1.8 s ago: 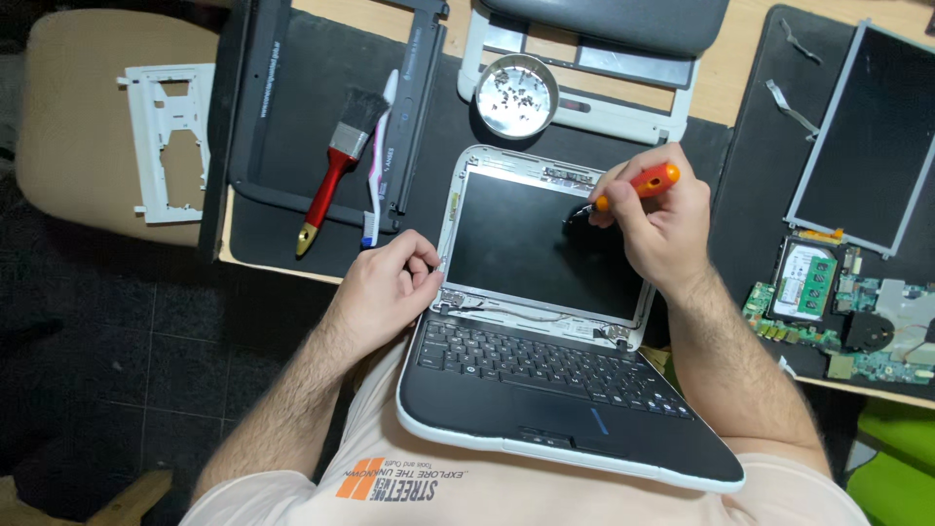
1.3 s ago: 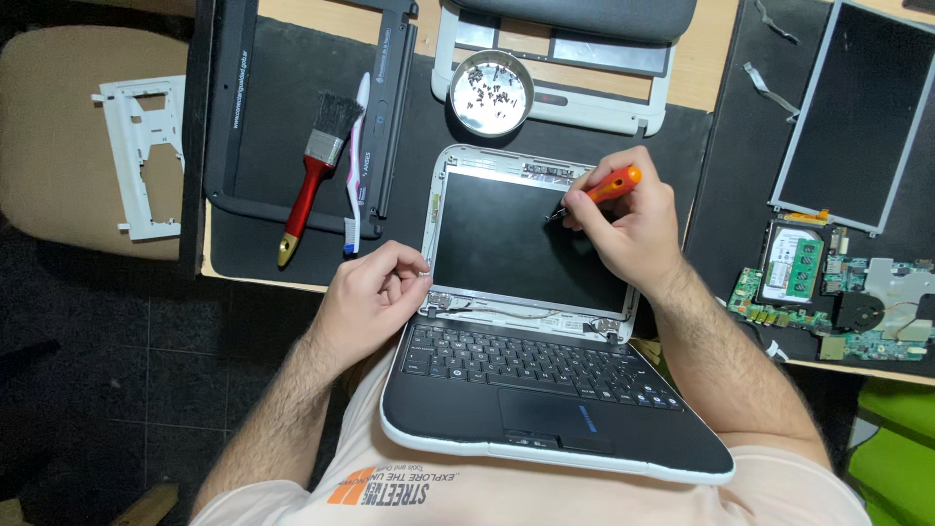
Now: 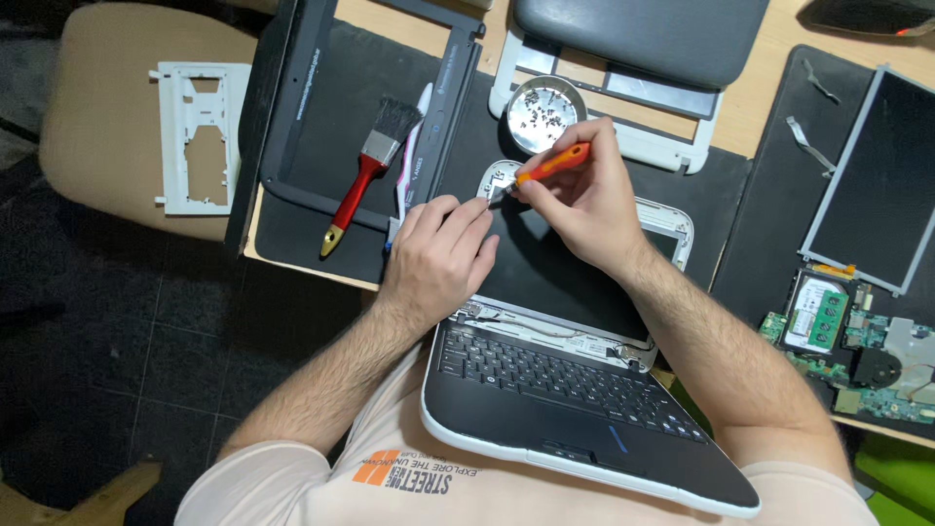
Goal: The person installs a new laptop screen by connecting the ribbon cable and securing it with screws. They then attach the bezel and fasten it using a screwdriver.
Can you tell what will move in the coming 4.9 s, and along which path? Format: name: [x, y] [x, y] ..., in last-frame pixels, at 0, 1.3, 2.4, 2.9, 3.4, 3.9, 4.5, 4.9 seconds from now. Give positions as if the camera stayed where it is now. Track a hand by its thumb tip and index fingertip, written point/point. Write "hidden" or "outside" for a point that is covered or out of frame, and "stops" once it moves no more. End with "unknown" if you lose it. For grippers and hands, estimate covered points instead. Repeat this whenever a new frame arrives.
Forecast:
orange-handled screwdriver: [544, 168] [543, 172] [553, 168] [544, 170] [535, 181] [498, 182] hidden hidden
right hand: [522, 183]/[556, 144] [525, 179]/[556, 150] [534, 174]/[569, 149] [531, 175]/[559, 145] [519, 190]/[541, 165] [509, 190]/[498, 170] [466, 179]/[499, 171] [488, 162]/[526, 160]

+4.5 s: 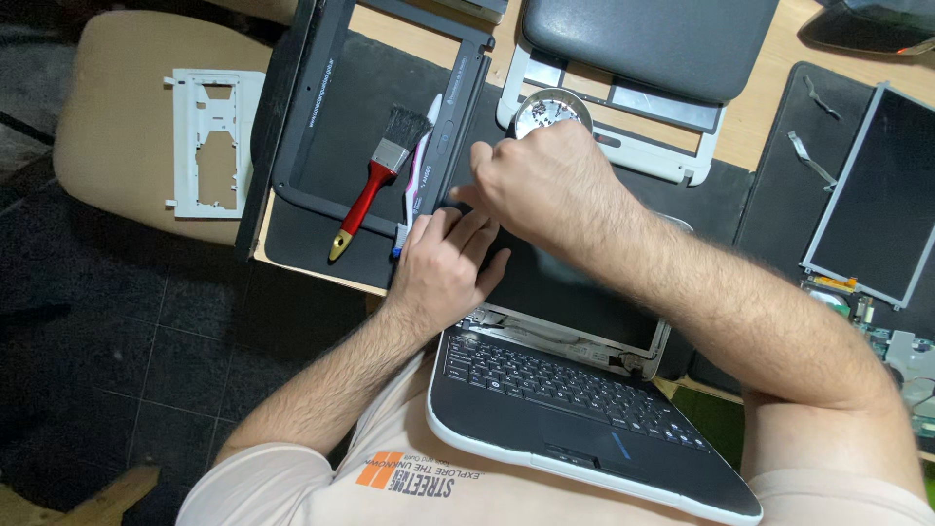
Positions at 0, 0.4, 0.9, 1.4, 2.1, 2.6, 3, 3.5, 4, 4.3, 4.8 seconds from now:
orange-handled screwdriver: hidden hidden hidden hidden hidden hidden [533, 177] [681, 242] [667, 249] [664, 250] [729, 344]
left hand: [506, 249]/[494, 232] [505, 247]/[493, 226] [507, 246]/[495, 229] [506, 248]/[495, 229] [507, 247]/[494, 230] [507, 248]/[494, 227] [507, 251]/[495, 228] [509, 248]/[502, 226] [509, 250]/[501, 229] [508, 252]/[500, 230] [592, 318]/[590, 303]
right hand: [475, 186]/[507, 179] [497, 170]/[534, 170] [494, 185]/[502, 166] [501, 179]/[508, 170] [504, 181]/[506, 178] [508, 179]/[516, 178] [559, 183]/[549, 162] [663, 235]/[677, 230] [641, 246]/[670, 235] [640, 246]/[669, 237] [702, 334]/[762, 328]

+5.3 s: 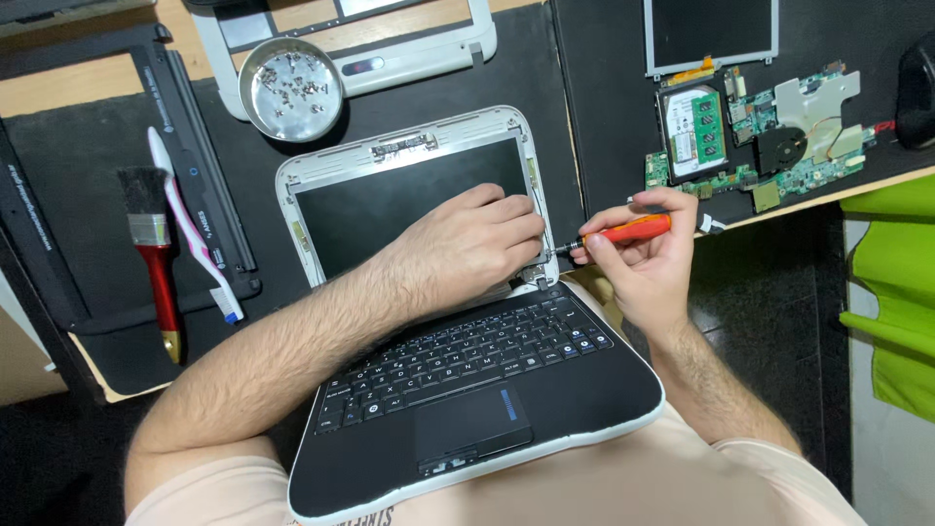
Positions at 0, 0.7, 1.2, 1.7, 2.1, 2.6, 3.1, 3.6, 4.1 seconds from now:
orange-handled screwdriver: [617, 235] [614, 233] [621, 232] [615, 237] [613, 245] [604, 247] [567, 255] stops
left hand: [531, 244]/[528, 242] [538, 255]/[533, 256] [543, 259]/[535, 255] [538, 265]/[531, 262] [537, 259]/[535, 260] [535, 258]/[535, 259] [522, 255]/[539, 259] stops
right hand: [595, 236]/[645, 195] [593, 233]/[637, 196] [599, 233]/[650, 195] [591, 239]/[644, 201] [587, 243]/[635, 213] [573, 249]/[614, 230] [577, 267]/[581, 262] [562, 266]/[610, 274] [564, 272]/[603, 262]

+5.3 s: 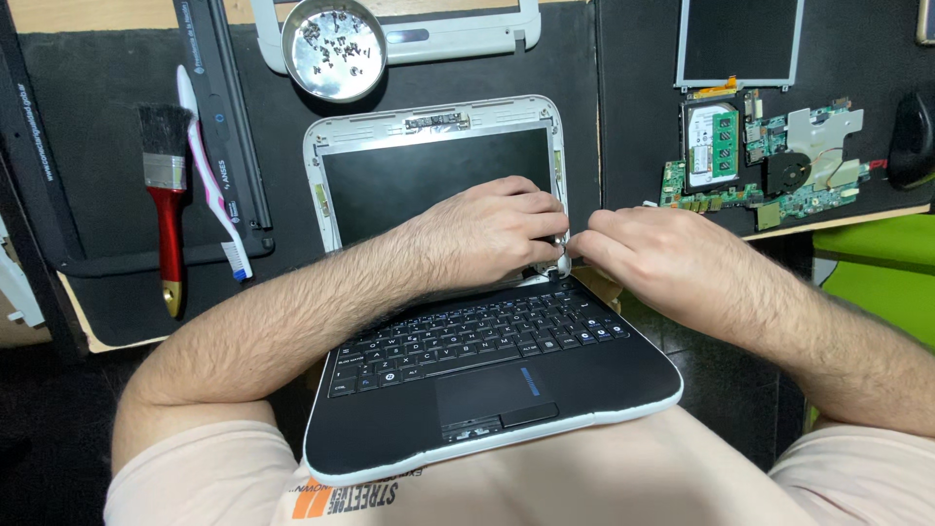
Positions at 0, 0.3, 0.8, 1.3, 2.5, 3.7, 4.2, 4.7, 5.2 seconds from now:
right hand: [597, 261]/[591, 258] [585, 252]/[606, 251] [598, 256]/[598, 241] [601, 250]/[610, 254] [603, 252]/[611, 251] [606, 248]/[617, 266] [591, 254]/[623, 263] [599, 257]/[600, 250] [614, 256]/[614, 268]

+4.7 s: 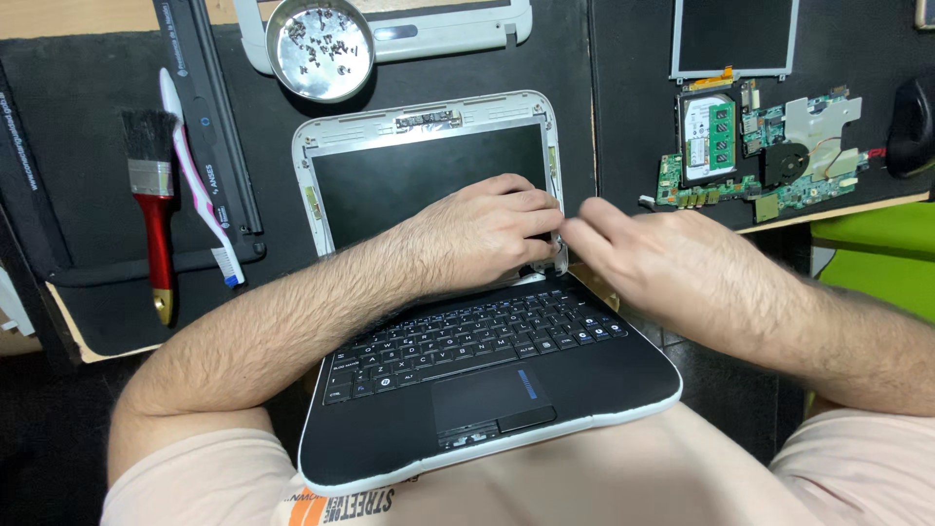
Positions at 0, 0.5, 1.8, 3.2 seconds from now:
orange-handled screwdriver: [572, 245] [570, 245] [587, 93] [698, 153]
round metal bowl of screws: [318, 48] [318, 48] [321, 47] [609, 138]
left hand: [541, 246]/[545, 254] [537, 243]/[544, 253] [344, 105]/[338, 92] [591, 172]/[582, 170]
right hand: [596, 253]/[596, 246] [611, 252]/[611, 264] [589, 111]/[604, 105] [698, 149]/[710, 148]

